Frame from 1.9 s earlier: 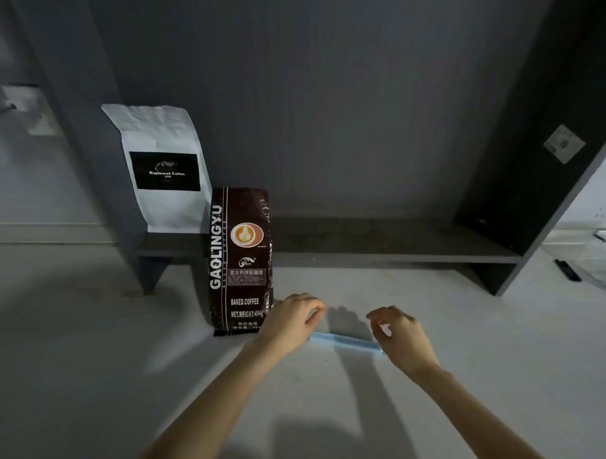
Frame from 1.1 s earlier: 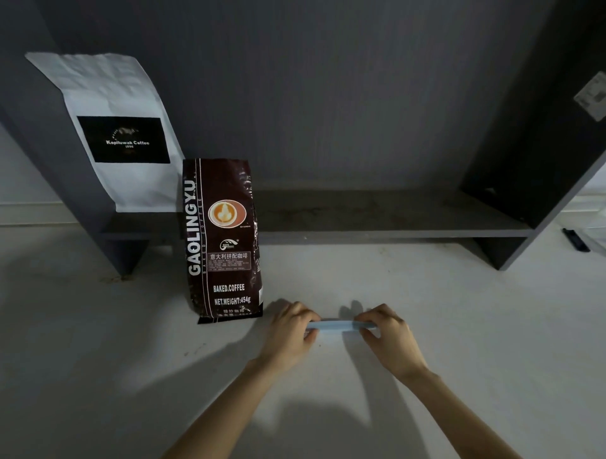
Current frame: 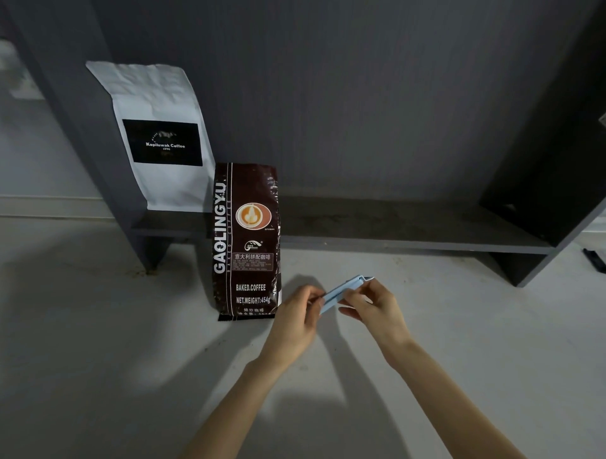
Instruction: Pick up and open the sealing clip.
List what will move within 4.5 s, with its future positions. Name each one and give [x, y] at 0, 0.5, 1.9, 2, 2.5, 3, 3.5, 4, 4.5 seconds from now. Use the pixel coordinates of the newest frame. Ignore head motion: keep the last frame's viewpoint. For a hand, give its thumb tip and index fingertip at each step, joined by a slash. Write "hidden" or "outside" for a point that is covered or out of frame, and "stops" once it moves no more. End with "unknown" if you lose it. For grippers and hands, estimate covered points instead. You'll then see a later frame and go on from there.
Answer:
light blue sealing clip: [336, 294] [334, 295] [335, 299] [335, 298] [328, 321] [323, 320] [311, 290] [304, 281] [289, 304]
left hand: [317, 295]/[321, 290] [316, 297]/[320, 291] [323, 267]/[329, 268] [323, 267]/[329, 268] [321, 278]/[322, 276] [315, 274]/[313, 271] [314, 264]/[318, 253] [308, 266]/[320, 273] [308, 275]/[321, 288]
right hand: [345, 290]/[343, 291] [343, 283]/[343, 285] [322, 289]/[319, 277] [323, 288]/[318, 277] [322, 288]/[320, 287] [311, 283]/[321, 290] [316, 274]/[313, 264] [329, 257]/[321, 260] [325, 256]/[318, 259]

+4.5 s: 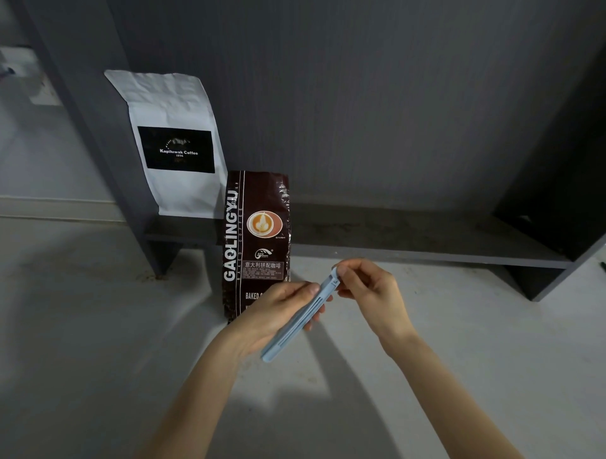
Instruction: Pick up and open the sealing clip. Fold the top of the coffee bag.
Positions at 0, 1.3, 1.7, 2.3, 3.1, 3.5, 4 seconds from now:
light blue sealing clip: [301, 317] [308, 302] [318, 239] [354, 230] [359, 231] [389, 230] [390, 211]
dark brown coffee bag: [257, 251] [257, 251] [257, 251] [258, 254] [298, 268] [318, 283] [318, 290]
left hand: [321, 287]/[334, 300] [266, 254]/[282, 255] [268, 223]/[283, 217] [245, 229]/[238, 215] [284, 253]/[286, 244] [306, 261]/[306, 247] [306, 249]/[312, 238]
right hand: [337, 268]/[331, 271] [342, 264]/[337, 258] [320, 256]/[313, 262] [349, 248]/[338, 246] [357, 256]/[344, 255] [361, 255]/[360, 264] [345, 252]/[360, 251]

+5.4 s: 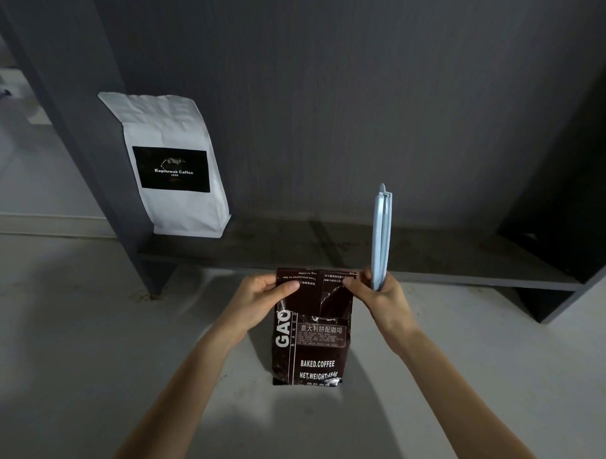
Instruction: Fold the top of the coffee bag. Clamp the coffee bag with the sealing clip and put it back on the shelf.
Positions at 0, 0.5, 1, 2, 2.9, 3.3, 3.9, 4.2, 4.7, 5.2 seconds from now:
light blue sealing clip: [381, 238] [354, 246] [343, 275] [305, 293] [308, 288] [309, 291] [302, 292] [303, 294] [303, 292] [305, 288]
dark brown coffee bag: [313, 326] [313, 328] [313, 329] [311, 336] stops
left hand: [298, 284]/[306, 277] [298, 285]/[302, 276] [299, 286]/[303, 279] [302, 301]/[308, 288] [301, 300]/[304, 286] [290, 294]/[301, 283] [286, 295]/[298, 290] [288, 299]/[299, 295] [260, 283]/[268, 276] [263, 280]/[268, 283]
right hand: [342, 280]/[368, 287] [373, 269]/[372, 292] [363, 291]/[355, 267] [323, 290]/[333, 268] [324, 287]/[338, 281] [326, 289]/[340, 285] [290, 297]/[292, 277] [289, 299]/[288, 277] stops

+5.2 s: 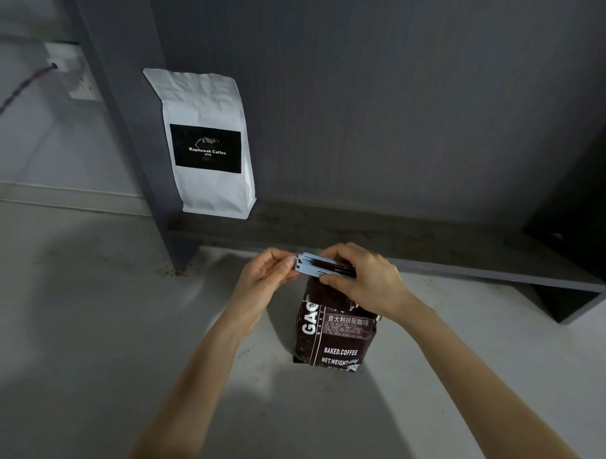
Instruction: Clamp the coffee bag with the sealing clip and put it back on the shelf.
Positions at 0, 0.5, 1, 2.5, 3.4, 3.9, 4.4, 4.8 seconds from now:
left hand: [293, 260]/[298, 262] [296, 258]/[300, 258] [298, 256]/[304, 257] [301, 262]/[312, 259] [300, 261]/[311, 265] [296, 262]/[306, 260] [299, 264]/[306, 266] [299, 264]/[308, 265]
right hand: [320, 275]/[317, 255] [319, 272]/[321, 261] [320, 272]/[318, 264] [320, 275]/[318, 268] [321, 277]/[317, 267] [316, 276]/[310, 258] stops

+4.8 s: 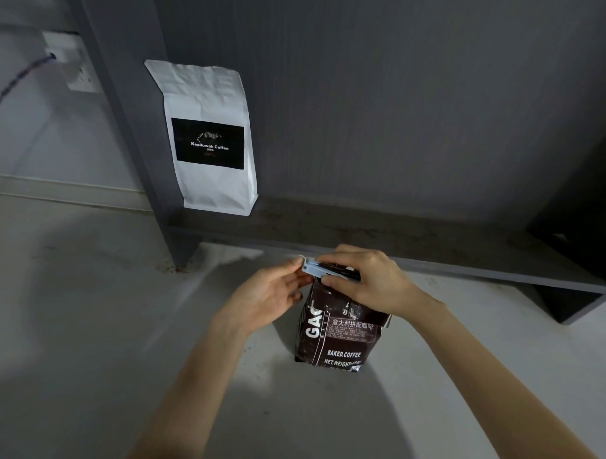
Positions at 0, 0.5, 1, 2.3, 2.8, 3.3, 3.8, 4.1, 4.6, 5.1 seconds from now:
light blue sealing clip: [339, 274] [352, 275] [348, 275] [337, 229] [305, 134] [294, 125] stops
dark brown coffee bag: [341, 321] [343, 320] [343, 320] [338, 283] [305, 190] [290, 169] stops
left hand: [303, 262]/[312, 263] [305, 261]/[313, 261] [296, 269]/[306, 262] [325, 243]/[329, 240] [292, 157]/[290, 150] [278, 142]/[280, 133] [270, 146]/[276, 145] [271, 156]/[275, 152] [276, 181]/[270, 172] [279, 182]/[271, 171]
right hand: [321, 275]/[310, 254] [376, 290]/[370, 265] [383, 286]/[383, 272] [382, 229]/[380, 227] [351, 138]/[349, 139] [327, 130]/[329, 129] [318, 147]/[321, 145] [304, 178]/[317, 167] [308, 177]/[318, 174] [313, 183]/[326, 175]

